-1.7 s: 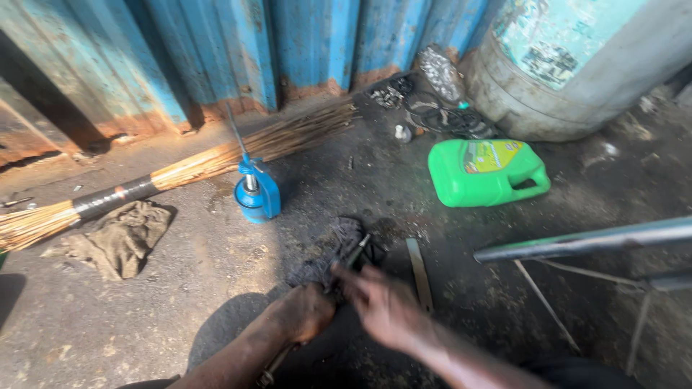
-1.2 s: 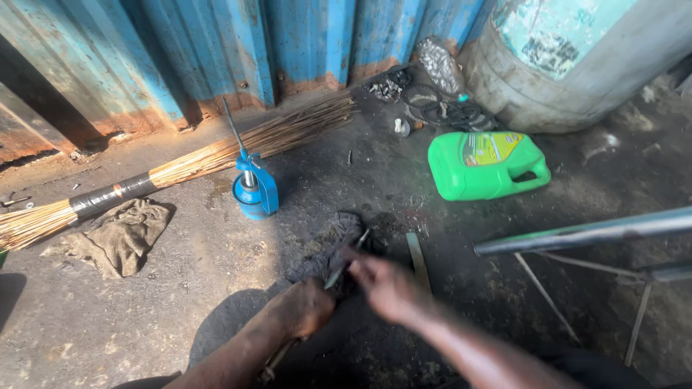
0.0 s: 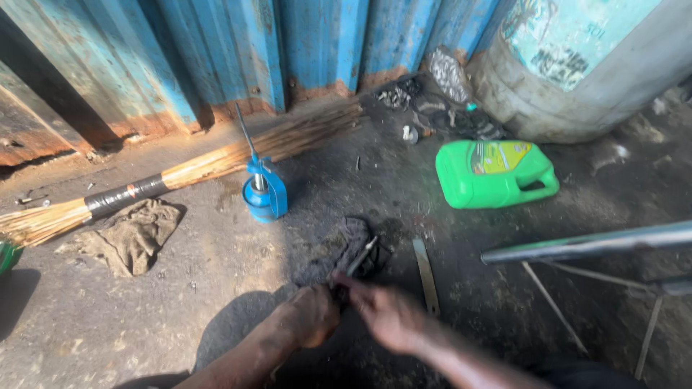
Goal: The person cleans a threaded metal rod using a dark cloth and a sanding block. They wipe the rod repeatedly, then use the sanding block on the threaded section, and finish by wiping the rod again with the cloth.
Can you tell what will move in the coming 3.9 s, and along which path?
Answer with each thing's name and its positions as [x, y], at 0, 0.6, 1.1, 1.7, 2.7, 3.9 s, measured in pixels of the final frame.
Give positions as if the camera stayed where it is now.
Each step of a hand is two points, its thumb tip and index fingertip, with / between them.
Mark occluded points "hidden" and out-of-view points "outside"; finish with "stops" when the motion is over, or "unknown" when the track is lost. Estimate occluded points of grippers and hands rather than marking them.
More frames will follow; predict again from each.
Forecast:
long threaded metal rod: [330, 299] [320, 294] [319, 292] [318, 285] [321, 285] [339, 242]
left hand: [324, 320]/[321, 307] [326, 313]/[321, 315] [338, 298]/[325, 301] [333, 280]/[326, 281] [332, 269]/[332, 290] [342, 237]/[356, 236]
right hand: [350, 284]/[333, 259] [353, 269]/[344, 252] [347, 275]/[342, 252] [357, 285]/[354, 252] [354, 263]/[358, 239] [358, 237]/[348, 207]

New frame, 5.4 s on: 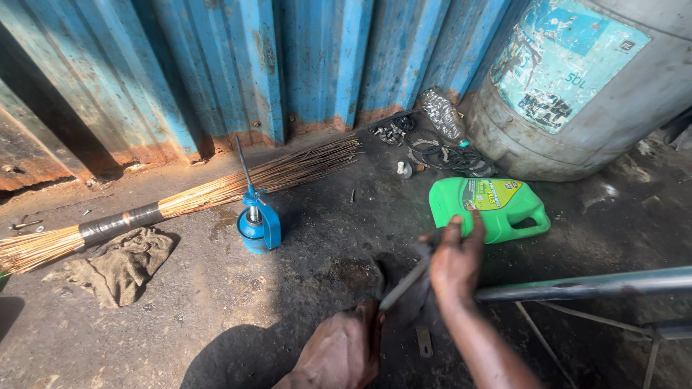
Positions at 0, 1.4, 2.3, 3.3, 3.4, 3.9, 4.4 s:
long threaded metal rod: [378, 311] [359, 294] [322, 266] [345, 254] [355, 261] [361, 300] [380, 299]
dark grey cloth: [416, 286] [417, 265] [417, 231] [416, 237] [369, 260] [388, 257] [422, 231]
left hand: [380, 329]/[368, 314] [348, 291]/[353, 321] [332, 271]/[336, 269] [344, 266]/[346, 263] [354, 271]/[353, 287] [359, 285]/[367, 316] [368, 291]/[378, 328]
right hand: [455, 223]/[464, 213] [417, 258]/[416, 245] [435, 254]/[449, 218] [457, 217]/[431, 211] [394, 256]/[380, 242] [397, 243]/[385, 253] [438, 212]/[419, 206]

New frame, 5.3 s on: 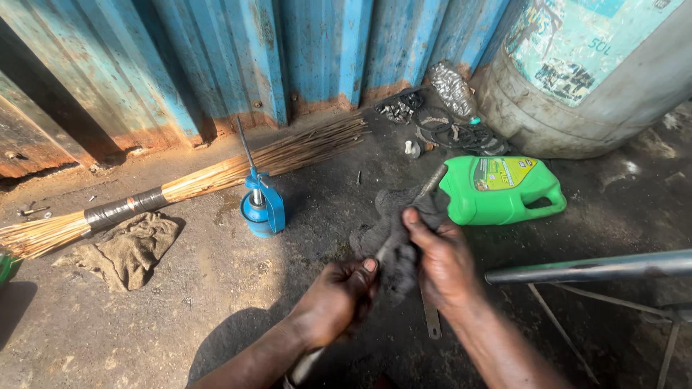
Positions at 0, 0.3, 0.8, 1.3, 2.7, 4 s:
long threaded metal rod: [370, 272] [396, 289] [371, 255] [388, 277] [345, 254] [312, 221]
dark grey cloth: [395, 238] [416, 262] [429, 226] [455, 192] [424, 234] [344, 243]
left hand: [373, 268]/[375, 293] [375, 296]/[392, 332] [369, 255]/[363, 293] [371, 271]/[365, 319] [355, 259]/[336, 256] [318, 228]/[320, 238]
right hand: [410, 216]/[399, 212] [456, 222]/[419, 216] [431, 203]/[421, 208] [479, 206]/[461, 209] [436, 205]/[437, 197] [348, 300]/[316, 261]

